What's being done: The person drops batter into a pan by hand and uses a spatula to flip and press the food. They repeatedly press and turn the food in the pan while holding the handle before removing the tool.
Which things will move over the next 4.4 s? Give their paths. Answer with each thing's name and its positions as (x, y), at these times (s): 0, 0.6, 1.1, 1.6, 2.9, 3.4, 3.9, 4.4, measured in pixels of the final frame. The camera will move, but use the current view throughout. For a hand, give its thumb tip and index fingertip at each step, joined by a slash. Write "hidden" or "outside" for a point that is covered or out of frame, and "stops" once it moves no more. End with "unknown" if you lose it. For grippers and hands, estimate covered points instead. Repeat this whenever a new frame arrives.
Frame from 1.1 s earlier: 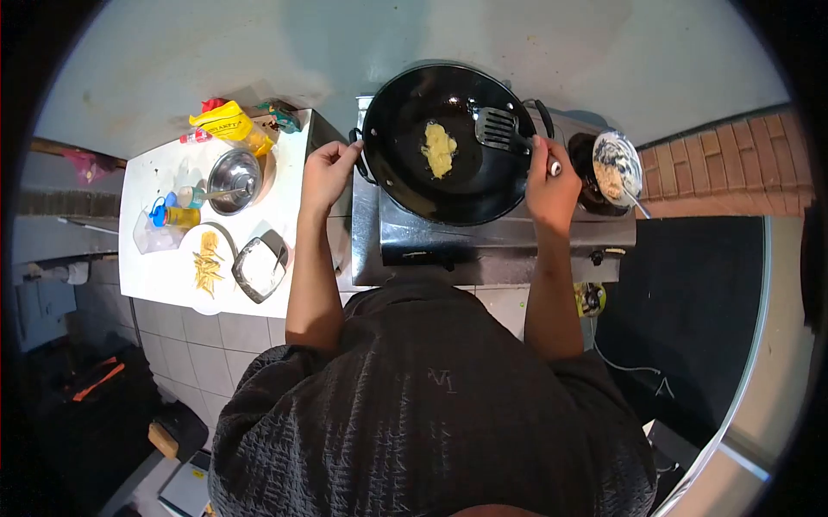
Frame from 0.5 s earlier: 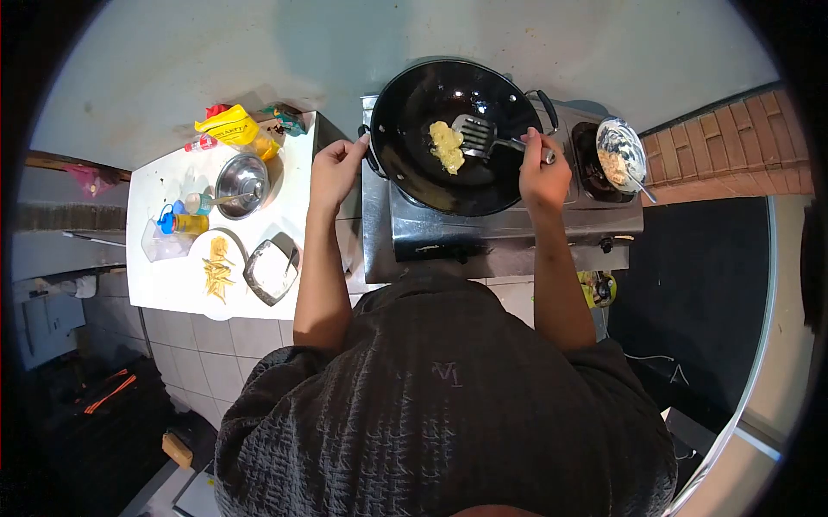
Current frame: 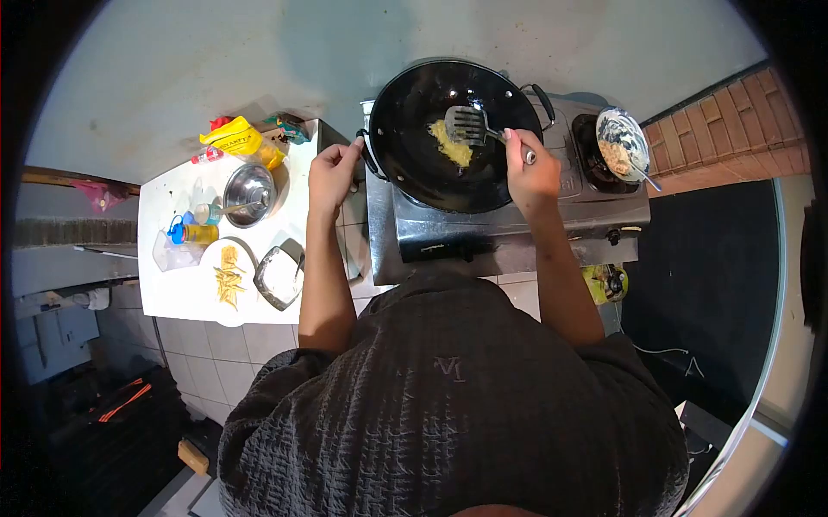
slotted spatula with grey handle: (492, 133) (486, 131) (481, 135) (490, 143) (496, 137) (513, 125) (504, 136) (504, 148)
yellow batter fritter: (452, 145) (447, 138) (447, 139) (450, 149) (452, 141) (450, 150) (455, 148) (451, 164)
left hand: (360, 137)/(358, 157) (352, 143)/(353, 162) stops
right hand: (509, 130)/(511, 134) (500, 131)/(503, 135) (491, 135)/(498, 141) (498, 135)/(502, 140) (503, 129)/(507, 136) (530, 116)/(534, 122) (536, 125)/(532, 133) (539, 145)/(535, 149)

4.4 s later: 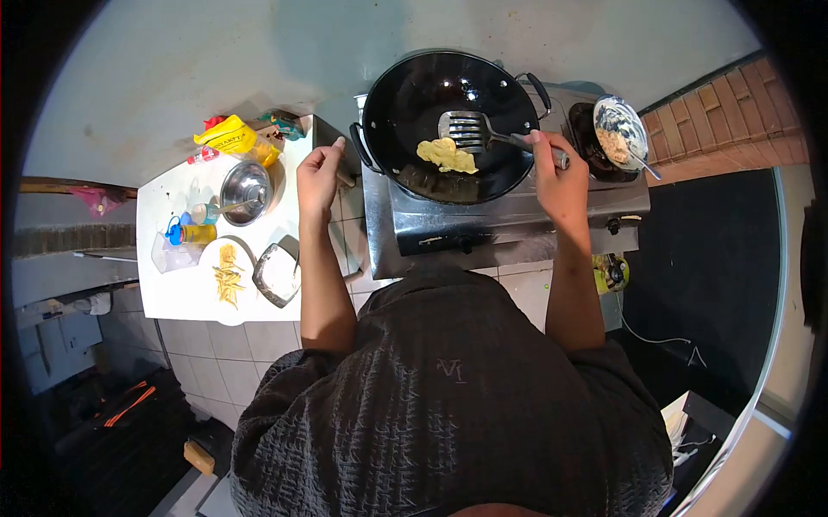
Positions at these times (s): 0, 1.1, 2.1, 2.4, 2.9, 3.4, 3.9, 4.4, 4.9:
slotted spatula with grey handle: (499, 137) (500, 145) (522, 141) (514, 161) (503, 157) (506, 164) stops
yellow batter fritter: (446, 155) (437, 136) (455, 142) (451, 136) (434, 131) stops
left hand: (341, 137)/(344, 153) (347, 141)/(350, 159) (336, 166)/(347, 179) (362, 190)/(373, 204) (359, 191)/(369, 205) (344, 188)/(353, 203) (371, 202)/(367, 230) (416, 240)/(410, 242) (477, 348)/(471, 322)
right hand: (534, 133)/(531, 137) (519, 161)/(522, 153) (555, 168)/(550, 159) (548, 188)/(542, 180) (529, 187)/(537, 171) (534, 198)/(551, 178) (565, 242)/(567, 241) (588, 287)/(586, 286) (624, 361)/(628, 350)

